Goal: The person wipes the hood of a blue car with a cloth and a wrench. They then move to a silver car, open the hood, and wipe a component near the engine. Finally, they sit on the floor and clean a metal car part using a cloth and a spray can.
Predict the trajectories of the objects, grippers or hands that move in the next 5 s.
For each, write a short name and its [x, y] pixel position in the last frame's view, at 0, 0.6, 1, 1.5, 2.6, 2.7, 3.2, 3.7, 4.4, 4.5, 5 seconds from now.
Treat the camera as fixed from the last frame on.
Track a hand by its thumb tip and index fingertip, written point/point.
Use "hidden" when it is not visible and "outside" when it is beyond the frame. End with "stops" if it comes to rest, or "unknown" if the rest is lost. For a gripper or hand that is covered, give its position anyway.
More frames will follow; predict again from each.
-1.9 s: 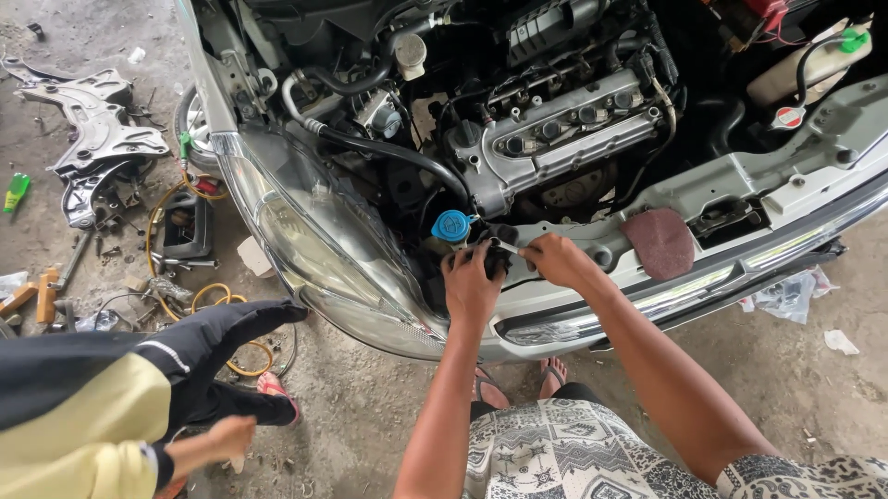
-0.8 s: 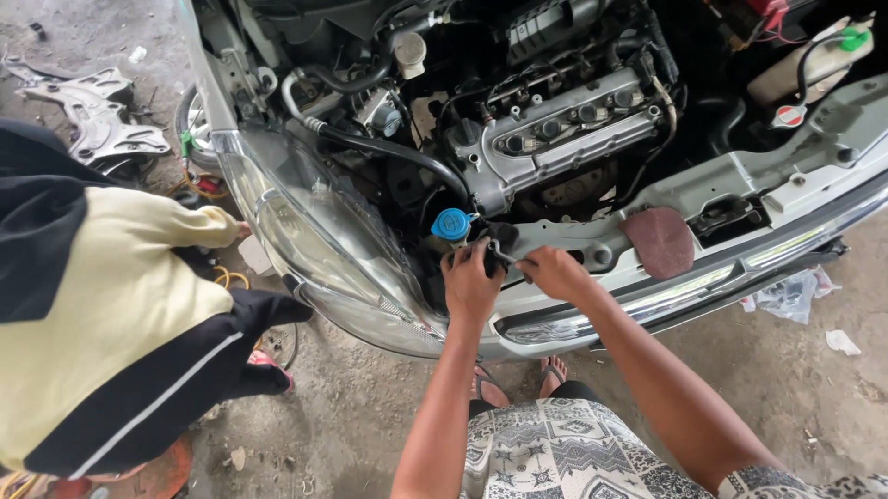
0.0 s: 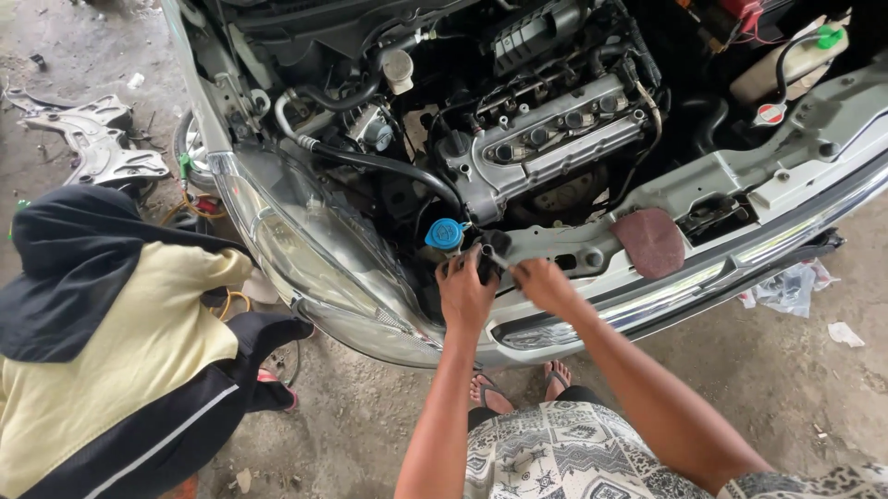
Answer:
long silver ring wrench: [508, 268] [509, 268] [505, 269] [504, 269] [511, 254] [511, 254] [484, 265] [236, 380] [56, 293] [46, 255] [41, 158]
black cloth: [490, 261] [489, 260] [491, 255] [488, 256] [486, 261] [485, 260] [454, 266] [217, 413] [29, 346] [24, 325] outside
left hand: [491, 272]/[480, 246] [489, 270]/[478, 243] [490, 270]/[477, 242] [490, 271]/[478, 243] [486, 270]/[474, 242] [488, 272]/[474, 244] [453, 261]/[448, 246] [211, 421]/[211, 416] [28, 345]/[34, 344] [23, 325]/[28, 328] outside
right hand: [513, 269]/[518, 288] [511, 264]/[510, 278] [504, 270]/[504, 277] [500, 270]/[504, 278] [516, 252]/[518, 266] [514, 256]/[517, 271] [487, 270]/[484, 283] [234, 394]/[239, 394] [43, 293]/[49, 297] [39, 262]/[47, 265] [35, 164]/[41, 167]

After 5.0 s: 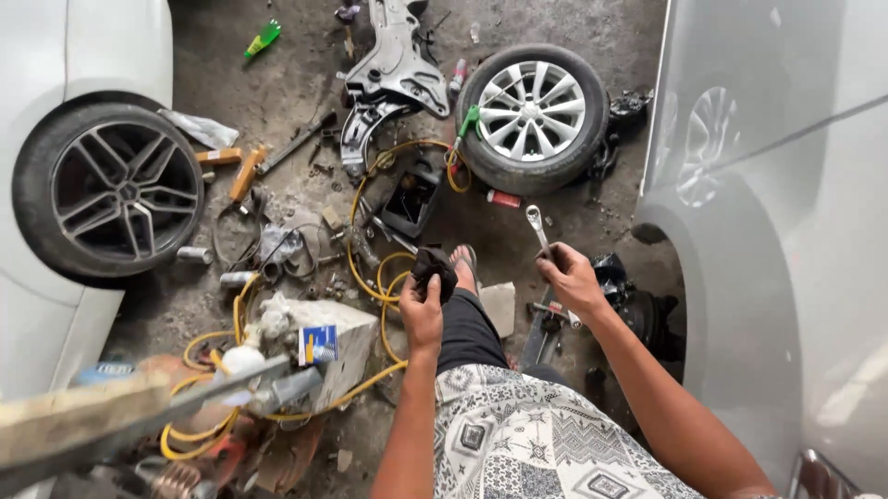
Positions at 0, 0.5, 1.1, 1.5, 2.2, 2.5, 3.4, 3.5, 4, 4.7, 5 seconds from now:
long silver ring wrench: [549, 256] [475, 36] outside [458, 17] [438, 167] [436, 177] [436, 165] [433, 165] [435, 187] stops
black cloth: [434, 272] [444, 67] [441, 30] [443, 56] [431, 185] [435, 189] [415, 178] [411, 185] [409, 196] [419, 199] [414, 188]
left hand: [434, 275]/[432, 271] [447, 75]/[443, 76] [443, 25]/[437, 36] [450, 58]/[441, 71] [431, 187]/[426, 190] [434, 194]/[429, 194] [412, 184]/[409, 183] [410, 189]/[406, 186] [410, 198]/[407, 195] [416, 200]/[416, 202] [411, 195]/[408, 193]
right hand: [539, 262]/[537, 262] [473, 61]/[470, 66] [452, 16]/[456, 25] [455, 41]/[460, 49] [442, 175]/[437, 176] [442, 185]/[434, 183] [434, 159]/[434, 159] [430, 162]/[432, 159] [436, 190]/[437, 187] [427, 204]/[422, 194] [415, 189]/[413, 185]

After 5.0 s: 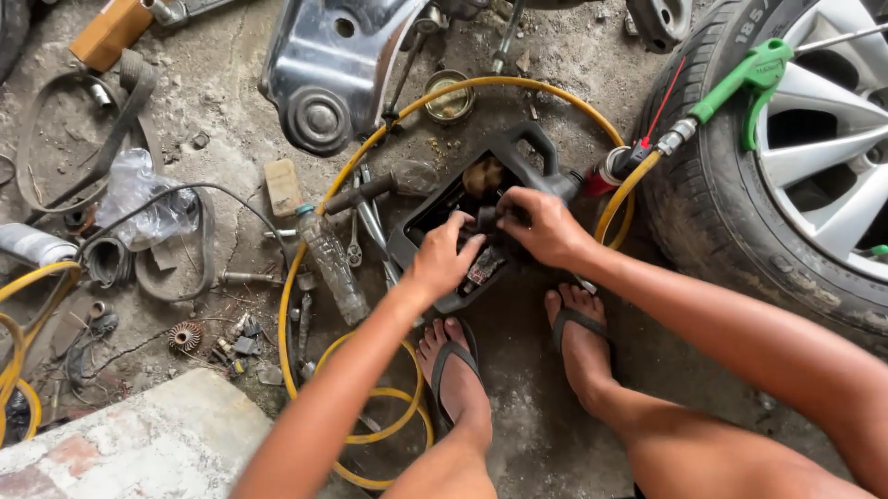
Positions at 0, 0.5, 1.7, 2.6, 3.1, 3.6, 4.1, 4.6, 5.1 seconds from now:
black cloth: [497, 220] [521, 196] [487, 189] [496, 203] [501, 201] [494, 211] [505, 207] [501, 199] [515, 204]
left hand: [482, 237]/[473, 223] [454, 235]/[456, 216] [481, 205]/[483, 209] [486, 205]/[490, 206] [482, 204]/[488, 200] [482, 215]/[487, 207] [491, 224]/[494, 207] [484, 218]/[492, 202] [489, 223]/[498, 209]
right hand: [501, 225]/[501, 213] [524, 202]/[521, 183] [489, 188]/[476, 171] [492, 184]/[498, 192] [500, 176]/[508, 172] [485, 203]/[489, 194] [499, 186]/[507, 184] [494, 188]/[497, 182] [504, 180]/[505, 182]

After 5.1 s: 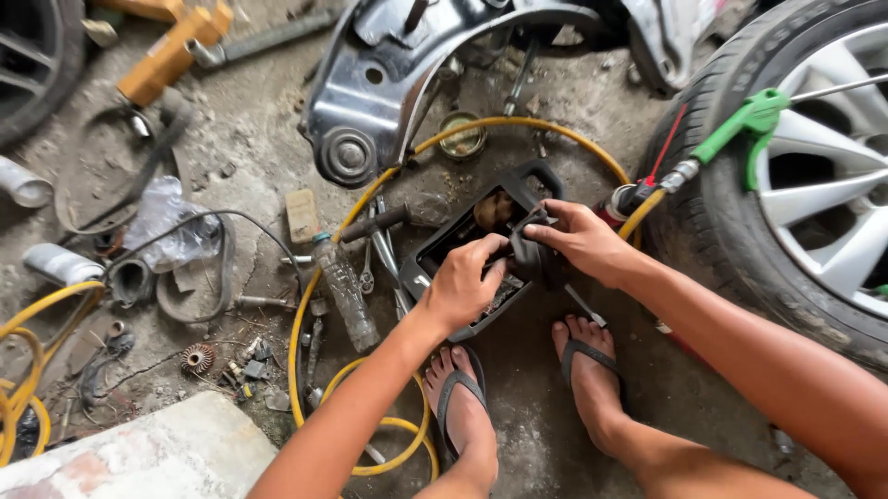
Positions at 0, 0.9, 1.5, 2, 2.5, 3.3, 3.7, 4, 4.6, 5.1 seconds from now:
black cloth: [529, 244] [560, 235] [509, 152] [435, 12] outside [568, 278] [563, 215] [557, 225] [558, 270] [581, 270]
small silver wrench: hidden [520, 391] [461, 237] [495, 264] [481, 281] [472, 339] stops
metal pin-shaped car part: hidden hidden hidden hidden hidden [519, 233] [495, 197] [509, 208] [499, 232] [515, 235]
left hand: [504, 260]/[513, 248] [477, 303]/[473, 284] [453, 245]/[452, 238] [463, 291]/[475, 281] [469, 286]/[468, 269] [502, 281]/[506, 238] [491, 249]/[496, 214] [520, 247]/[511, 224] [510, 271]/[502, 241] [528, 282]/[517, 245]
right hand: [519, 222]/[519, 223] [582, 191]/[611, 157] [484, 122]/[505, 135] [410, 13]/outside outside [577, 306]/[552, 218] [547, 215]/[546, 141] [565, 185]/[558, 168] [551, 239]/[541, 222] [558, 230]/[560, 197]

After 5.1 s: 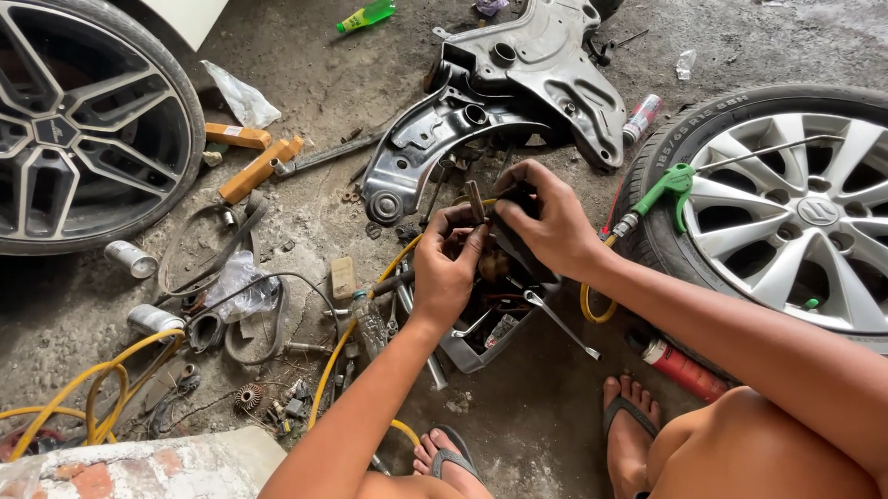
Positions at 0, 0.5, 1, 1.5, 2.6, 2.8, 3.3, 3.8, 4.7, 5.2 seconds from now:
black cloth: [516, 226] [516, 225] [527, 211] [521, 230] [526, 230] [526, 226] [522, 229] [525, 226] [532, 217] [536, 211]
metal pin-shaped car part: [476, 204] [479, 207] [492, 207] [489, 205] [485, 209] [493, 212] [491, 210] [494, 213] [498, 213] [504, 217]
left hand: [484, 226]/[479, 212] [481, 226]/[473, 212] [492, 230]/[488, 218] [496, 226]/[491, 217] [485, 228]/[491, 220] [494, 234]/[499, 224] [488, 232]/[491, 217] [497, 235]/[501, 222] [495, 238]/[507, 227] [498, 237]/[511, 228]
right hand: [500, 204]/[499, 187] [495, 212]/[498, 184] [512, 181]/[513, 171] [493, 206]/[497, 194] [505, 213]/[504, 199] [504, 212]/[504, 197] [501, 224]/[501, 210] [503, 215]/[502, 202] [513, 205]/[513, 192] [519, 190]/[518, 182]

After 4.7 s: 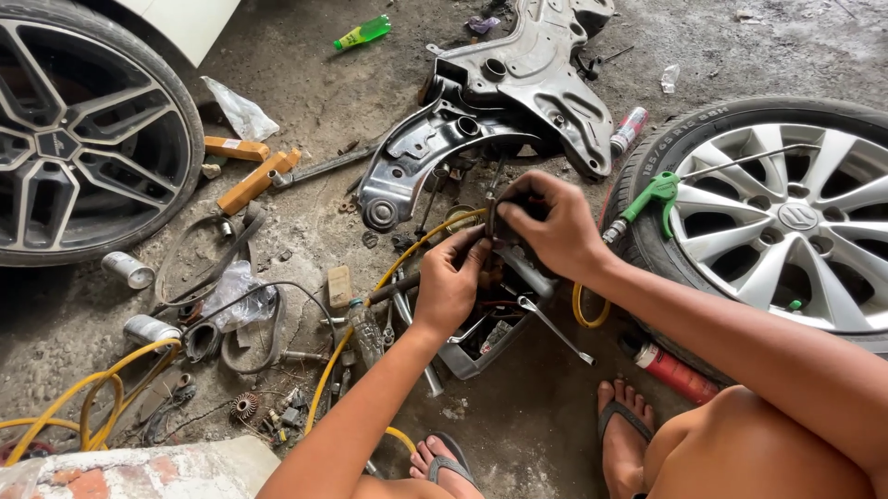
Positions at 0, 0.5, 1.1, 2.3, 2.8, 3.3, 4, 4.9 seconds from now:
black cloth: [522, 222] [526, 216] [532, 216] [533, 205] [501, 237] [520, 213] [537, 211] [500, 220]
metal pin-shaped car part: [490, 218] [495, 221] [500, 224] [487, 218] [465, 235] [453, 231] [483, 225] hidden
left hand: [487, 241]/[498, 231] [489, 240]/[502, 232] [492, 242]/[511, 226] [484, 240]/[493, 221] [482, 235]/[476, 225] [455, 227]/[460, 232] [498, 240]/[504, 223] [493, 241]/[498, 240]
right hand: [504, 210]/[503, 197] [509, 196]/[509, 188] [509, 200]/[508, 190] [530, 192]/[526, 174] [493, 243]/[481, 212] [512, 193]/[524, 190] [522, 193]/[533, 181] [510, 209]/[501, 184]

